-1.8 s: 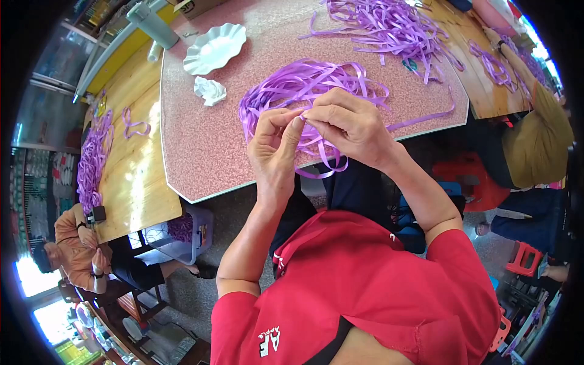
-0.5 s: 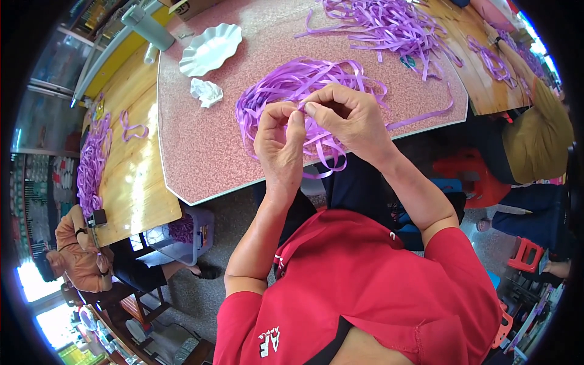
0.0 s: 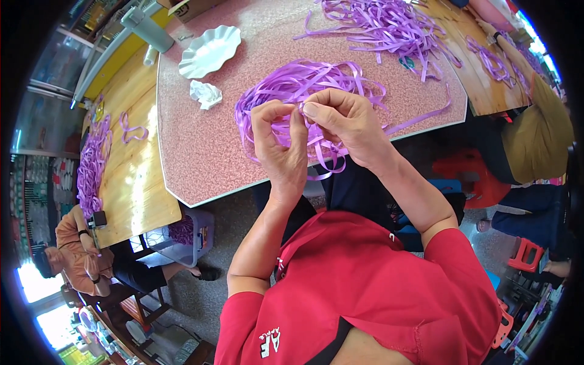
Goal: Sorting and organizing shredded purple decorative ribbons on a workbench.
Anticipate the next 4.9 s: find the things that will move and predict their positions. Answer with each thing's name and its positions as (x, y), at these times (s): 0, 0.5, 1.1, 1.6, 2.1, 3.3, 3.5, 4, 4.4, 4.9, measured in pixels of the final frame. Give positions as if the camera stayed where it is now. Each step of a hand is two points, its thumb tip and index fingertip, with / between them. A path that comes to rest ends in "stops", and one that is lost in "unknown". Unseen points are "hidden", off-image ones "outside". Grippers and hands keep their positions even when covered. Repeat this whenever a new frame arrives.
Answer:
purple ribbon strand: (301, 108) (299, 105) (299, 107) (306, 110) (298, 133) (314, 129) (313, 130) (333, 125) (315, 121) (329, 121)
left hand: (297, 114)/(292, 112) (300, 114)/(291, 110) (292, 114)/(287, 110) (300, 117)/(292, 102) (285, 139)/(288, 129) (283, 150)/(273, 134) (294, 146)/(286, 131) (239, 140)/(234, 127) (315, 143)/(316, 112) (222, 147)/(228, 142)
right hand: (310, 106)/(303, 108) (310, 101)/(303, 105) (311, 108)/(301, 105) (314, 114)/(311, 104) (309, 134)/(308, 129) (325, 128)/(326, 130) (323, 129)/(325, 131) (344, 127)/(334, 125) (320, 126)/(319, 141) (357, 120)/(351, 118)

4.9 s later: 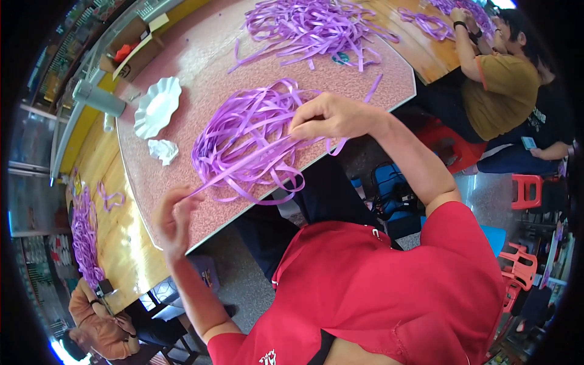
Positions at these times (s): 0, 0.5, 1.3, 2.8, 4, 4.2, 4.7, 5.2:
purple ribbon strand: (274, 146) (268, 135) (327, 120) (263, 149) (264, 142) (265, 144) (262, 138) (260, 143)
left hand: (186, 199)/(191, 192) (136, 221)/(143, 224) (329, 123)/(339, 96) (271, 150)/(271, 142) (263, 154)/(260, 142) (264, 154)/(262, 142) (256, 150)/(257, 142) (259, 151)/(259, 144)
right hand: (299, 136)/(294, 136) (378, 86)/(375, 88) (357, 120)/(339, 106) (281, 142)/(266, 137) (276, 143)/(263, 132) (276, 140)/(263, 132) (276, 142)/(269, 131) (275, 142)/(268, 136)

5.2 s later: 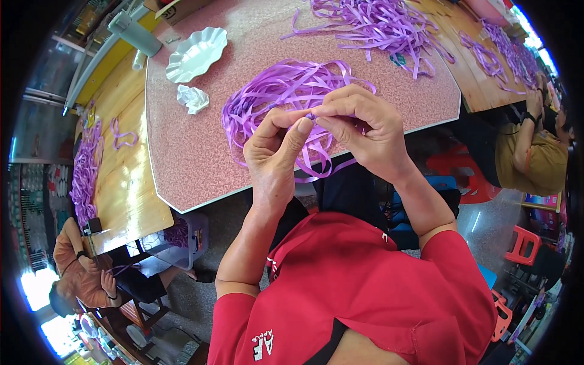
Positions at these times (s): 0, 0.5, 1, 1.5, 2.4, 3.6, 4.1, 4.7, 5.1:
purple ribbon strand: (310, 117) (312, 121) (314, 118) (320, 131) (322, 121) (318, 112) (315, 178) hidden hidden
left hand: (307, 124)/(309, 117) (312, 128)/(310, 125) (312, 126)/(309, 117) (318, 139)/(315, 132) (316, 123)/(314, 128) (306, 109)/(320, 131) (249, 122)/(235, 106) (250, 134)/(243, 120) (258, 130)/(252, 116)
right hand: (325, 120)/(321, 112) (324, 125)/(319, 121) (324, 123)/(317, 107) (331, 134)/(329, 125) (329, 127)/(330, 117) (330, 120)/(321, 102) (364, 32)/(362, 28) (413, 22)/(418, 27) outside/(414, 1)

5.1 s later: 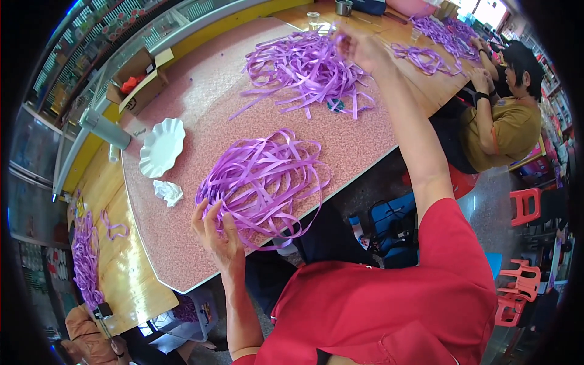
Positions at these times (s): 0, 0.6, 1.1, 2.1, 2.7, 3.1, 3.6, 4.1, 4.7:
purple ribbon strand: (338, 38) (333, 43) (333, 142) (241, 211) (246, 213) (248, 208) (253, 203) (259, 201) (256, 206)
left hand: (226, 215)/(218, 204) (289, 183)/(285, 166) (296, 173)/(299, 170) (227, 215)/(241, 218) (218, 208)/(247, 220) (244, 211)/(255, 213) (255, 217)/(250, 216) stops
right hand: (337, 33)/(334, 40) (337, 42)/(333, 43) (364, 132)/(359, 127) (252, 211)/(248, 207) (258, 206)/(254, 202) (263, 206)/(257, 203) (265, 190)/(258, 183) (264, 202)/(264, 203) (262, 201)/(262, 205)

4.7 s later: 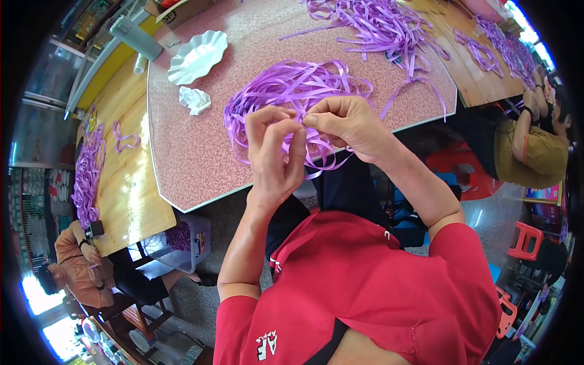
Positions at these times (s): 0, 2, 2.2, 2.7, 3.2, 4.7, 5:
purple ribbon strand: (301, 120) (303, 119) (303, 122) (306, 121) (307, 124) (312, 124) (312, 131)
left hand: (302, 129)/(298, 127) (302, 128)/(291, 122) (302, 128)/(295, 125) (307, 128)/(301, 125) (305, 128)/(301, 128) (314, 132)/(307, 123) (302, 135)/(298, 135)
right hand: (309, 117)/(307, 123) (313, 118)/(306, 114) (316, 124)/(308, 116) (317, 125)/(310, 118) (321, 128)/(313, 120) (326, 126)/(324, 122) (325, 128)/(326, 125)

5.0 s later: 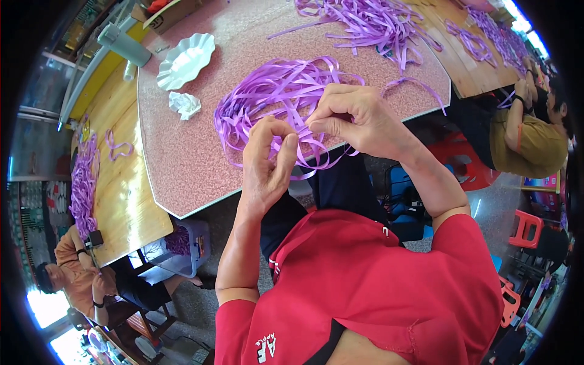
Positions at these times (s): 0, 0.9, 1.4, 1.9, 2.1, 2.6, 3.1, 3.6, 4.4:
purple ribbon strand: (303, 130) (376, 95) (344, 105) (283, 134) (281, 134) (269, 137) (283, 129) (285, 122) (285, 121)
left hand: (293, 135)/(289, 135) (352, 140)/(357, 130) (249, 163)/(253, 161) (277, 140)/(279, 141) (256, 144)/(260, 148) (243, 129)/(263, 140) (268, 125)/(279, 143) (257, 132)/(265, 132) (286, 136)/(281, 134)
right hand: (316, 126)/(316, 123) (459, 34)/(438, 22) (443, 54)/(443, 47) (297, 139)/(288, 128) (308, 128)/(301, 121) (288, 134)/(281, 129) (300, 129)/(293, 121) (301, 121)/(300, 120) (293, 127)/(292, 127)

